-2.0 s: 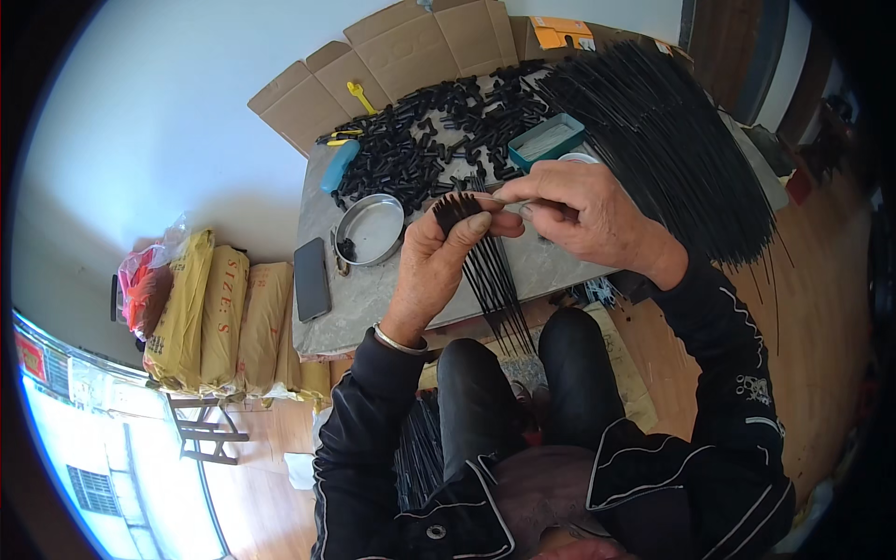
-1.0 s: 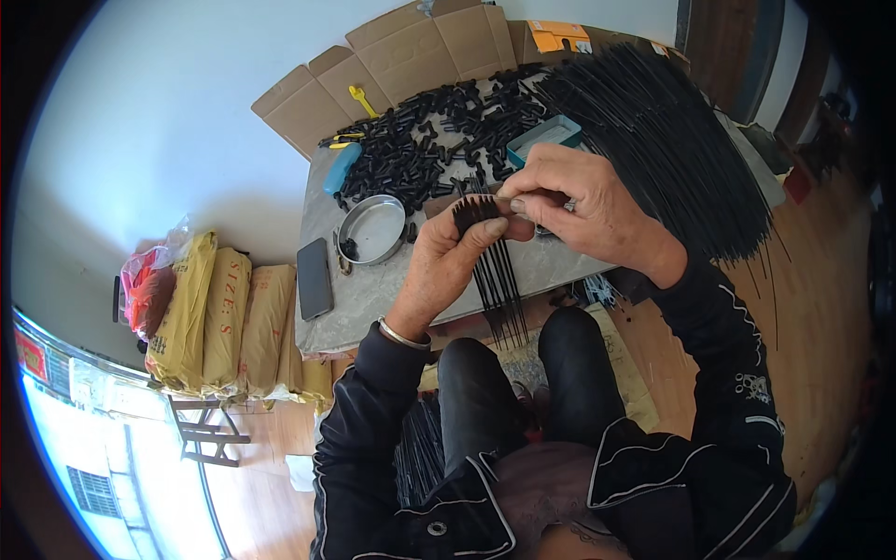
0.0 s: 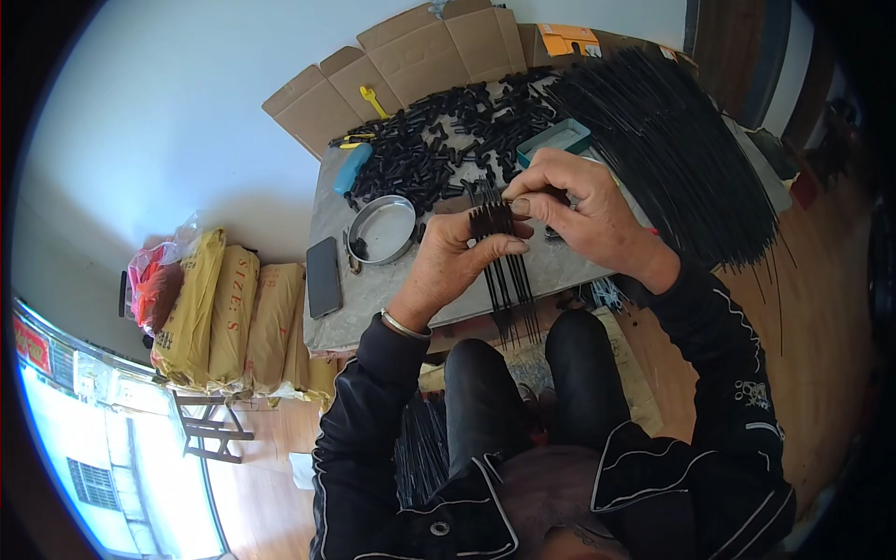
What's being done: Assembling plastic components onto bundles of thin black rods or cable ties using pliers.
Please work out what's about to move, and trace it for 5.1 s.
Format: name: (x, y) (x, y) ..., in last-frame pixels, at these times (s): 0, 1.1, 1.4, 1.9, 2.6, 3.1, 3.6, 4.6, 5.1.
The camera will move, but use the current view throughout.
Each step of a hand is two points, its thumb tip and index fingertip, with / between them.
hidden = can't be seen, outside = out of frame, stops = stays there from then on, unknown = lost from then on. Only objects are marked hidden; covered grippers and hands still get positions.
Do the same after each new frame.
bundle of thin black rods: (507, 274) (501, 278) (501, 281) (501, 283) (497, 282) (497, 279) (501, 278) (514, 262) (517, 254)
thin silver wire: (504, 200) (482, 207) (480, 212) (477, 213) (471, 211) (470, 210) (475, 208) (493, 139) (495, 145)
left hand: (520, 245)/(524, 225) (510, 246)/(513, 229) (510, 252)/(512, 233) (510, 256)/(511, 237) (506, 250)/(502, 232) (508, 253)/(504, 236) (513, 249)/(514, 230) (535, 305)/(514, 242) (538, 306)/(517, 244)
right hand: (522, 205)/(515, 195) (508, 209)/(486, 198) (505, 212)/(489, 200) (505, 214)/(488, 203) (503, 209)/(477, 197) (496, 209)/(478, 202) (492, 210)/(488, 201) (524, 136)/(521, 143) (481, 159)/(485, 148)

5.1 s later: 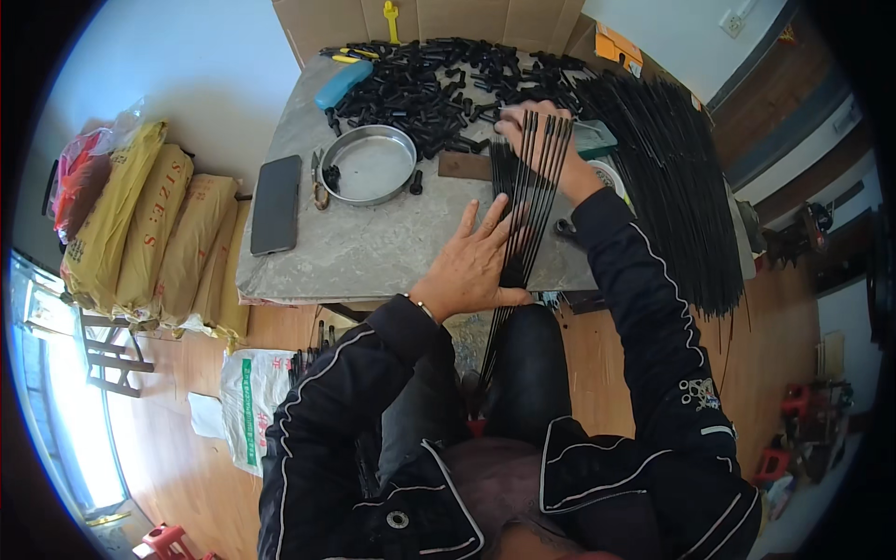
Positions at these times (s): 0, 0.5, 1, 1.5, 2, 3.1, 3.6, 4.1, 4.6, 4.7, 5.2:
bundle of thin black rods: (521, 238) (525, 258) (504, 272) (507, 274) (510, 279) stops
thin silver wire: (540, 116) (565, 193) (527, 336) (531, 232) (577, 324) (571, 233) (623, 293) (613, 269) (606, 227) (609, 231) (601, 223)
thin silver wire: hidden hidden (579, 89) (520, 162) (507, 157) (511, 159) (512, 156) (505, 153) stops
left hand: (529, 300)/(523, 227) (523, 319)/(523, 240) (508, 310)/(525, 240) (523, 323)/(516, 241) (514, 317)/(520, 233) (531, 313)/(521, 237) (525, 315)/(523, 236) (527, 313)/(522, 238) (526, 311)/(521, 239) stops
right hand: (505, 123)/(511, 113) (578, 143)/(577, 137) (580, 125)/(581, 124) (542, 163)/(542, 159) (519, 146)/(514, 141) (532, 159)/(527, 155) (528, 151)/(526, 147) (522, 151)/(522, 147) (516, 149)/(512, 144) stops

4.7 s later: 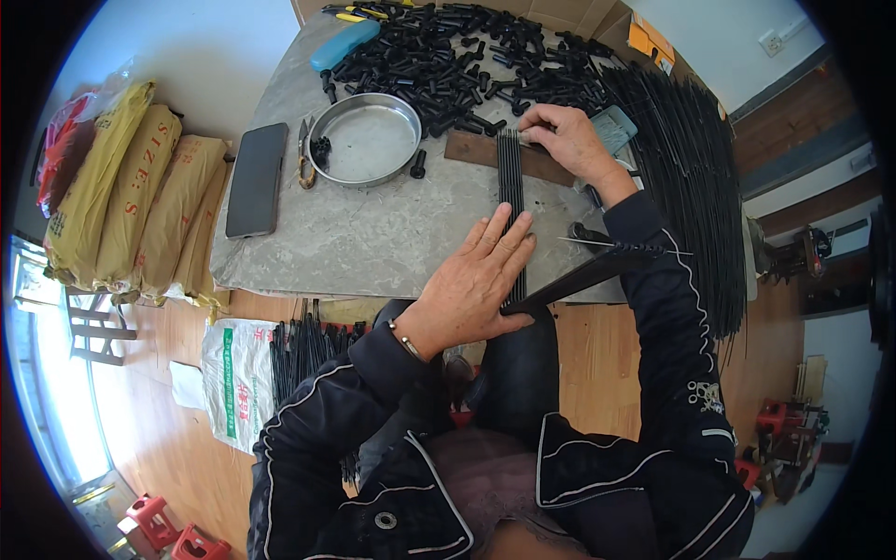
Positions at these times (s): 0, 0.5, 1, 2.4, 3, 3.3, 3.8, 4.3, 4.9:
thin silver wire: (626, 245) (619, 234) (623, 244) (605, 280) (582, 298) (587, 296) (594, 293) (602, 290) (602, 292)
thin silver wire: (514, 134) (511, 133) (514, 136) (537, 157) (529, 154) stops
left hand: (524, 317)/(529, 241) (523, 314)/(526, 237) (523, 315)/(530, 241) (519, 338)/(534, 263) (516, 334)/(534, 261) unknown
right hand: (529, 133)/(524, 127) (527, 131)/(525, 128) (530, 139)/(527, 128) (591, 133)/(589, 130) (551, 139)/(547, 138) (550, 148)/(543, 145) (541, 143)/(536, 141) stops

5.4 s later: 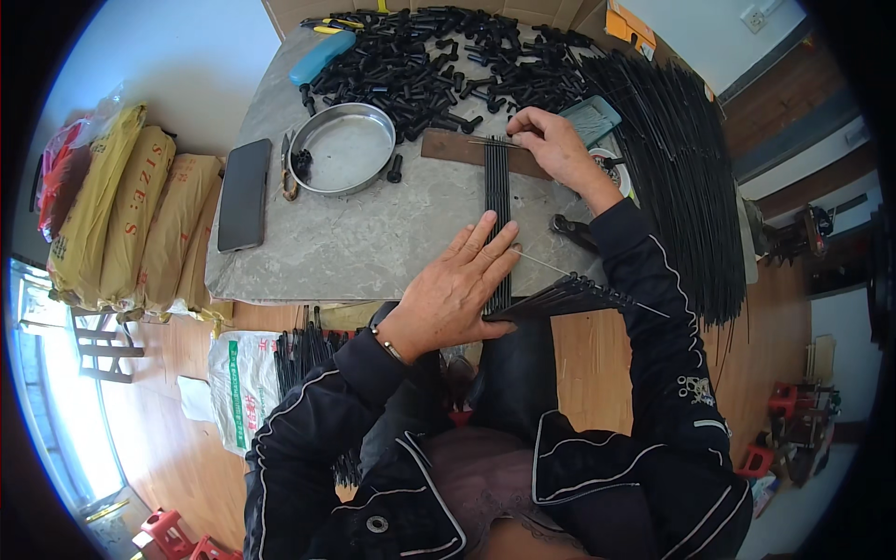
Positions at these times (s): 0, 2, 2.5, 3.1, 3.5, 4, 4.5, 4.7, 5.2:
bundle of thin black rods: (503, 290) (407, 320) (432, 444) (583, 211) (601, 283) (458, 350) (496, 381) (542, 402) (516, 433)
left hand: (506, 326)/(515, 250) (300, 169)/(344, 177) (457, 451)/(446, 451) (559, 288)/(559, 295) (577, 345)/(578, 337) (481, 385)/(489, 378) (522, 395)/(525, 389) (548, 416)/(551, 411) (542, 399)/(543, 375)
right hand: (517, 137)/(513, 132) (482, 401)/(456, 400) (472, 447)/(470, 426) (474, 393)/(469, 355) (453, 395)/(451, 361) (446, 429)/(448, 424) (475, 444)/(466, 435) (612, 384)/(557, 348) (664, 428)/(631, 373)

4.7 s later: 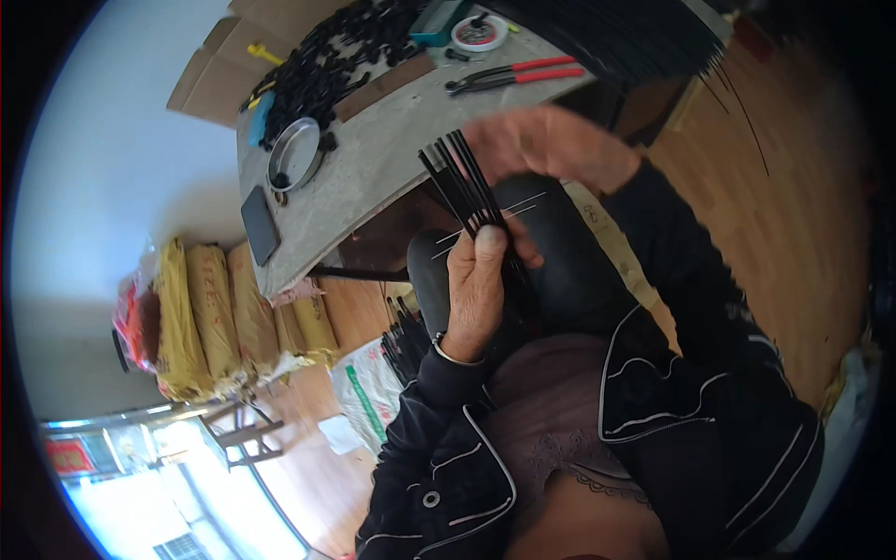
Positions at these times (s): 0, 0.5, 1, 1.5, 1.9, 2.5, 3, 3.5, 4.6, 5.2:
bundle of thin black rods: (483, 217) (501, 268) (503, 256) (507, 261) (509, 246) (510, 211) (520, 216) (520, 218) (488, 290) (483, 288)
left hand: (487, 224)/(516, 228) (490, 217)/(493, 202) (480, 211)/(488, 190) (496, 223)/(508, 196) (347, 111)/(365, 108) (317, 55)/(316, 50) (337, 53)/(335, 45) (374, 56)/(361, 48) (413, 226)/(421, 210) (411, 214)/(417, 199)
right hand: (523, 157)/(466, 165) (550, 140)/(488, 124) (515, 183)/(509, 190) (494, 256)/(479, 253) (493, 225)/(476, 229) (500, 214)/(493, 215) (506, 207)/(492, 216) (502, 205)/(488, 216) (458, 251)/(447, 254) (449, 247)/(447, 254)

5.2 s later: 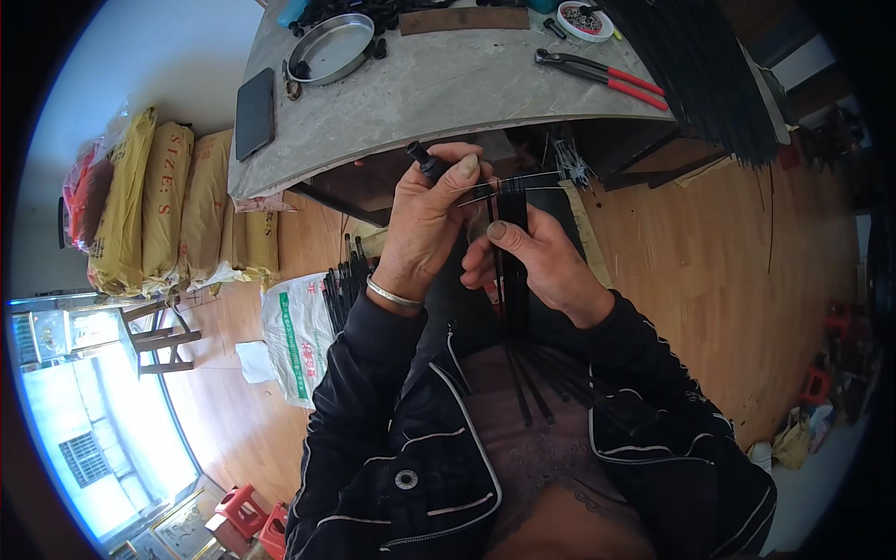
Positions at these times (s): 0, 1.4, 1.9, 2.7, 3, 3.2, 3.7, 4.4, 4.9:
short black plastic sleeve: (484, 189) (481, 172) (478, 179) (492, 180) (500, 182) (504, 190) (501, 190) hidden hidden
long black plastic sleeve: (426, 161) (439, 180) (439, 193) (398, 174) (508, 135) (492, 139) (483, 136) (490, 142) (483, 145)
left hand: (465, 162)/(473, 149) (479, 197)/(483, 178) (472, 203)/(475, 183) (399, 143)/(447, 142) (500, 105)/(537, 139) (494, 118)/(525, 135) (468, 113)/(513, 116) (480, 128)/(506, 122) (497, 183)/(491, 160)
right hand: (497, 217)/(480, 221) (493, 232)/(480, 236) (496, 233)/(479, 243) (496, 224)/(493, 195) (501, 226)/(500, 216) (508, 224)/(504, 214) (501, 222)/(496, 212) (503, 211)/(498, 209) (499, 210)/(490, 203)

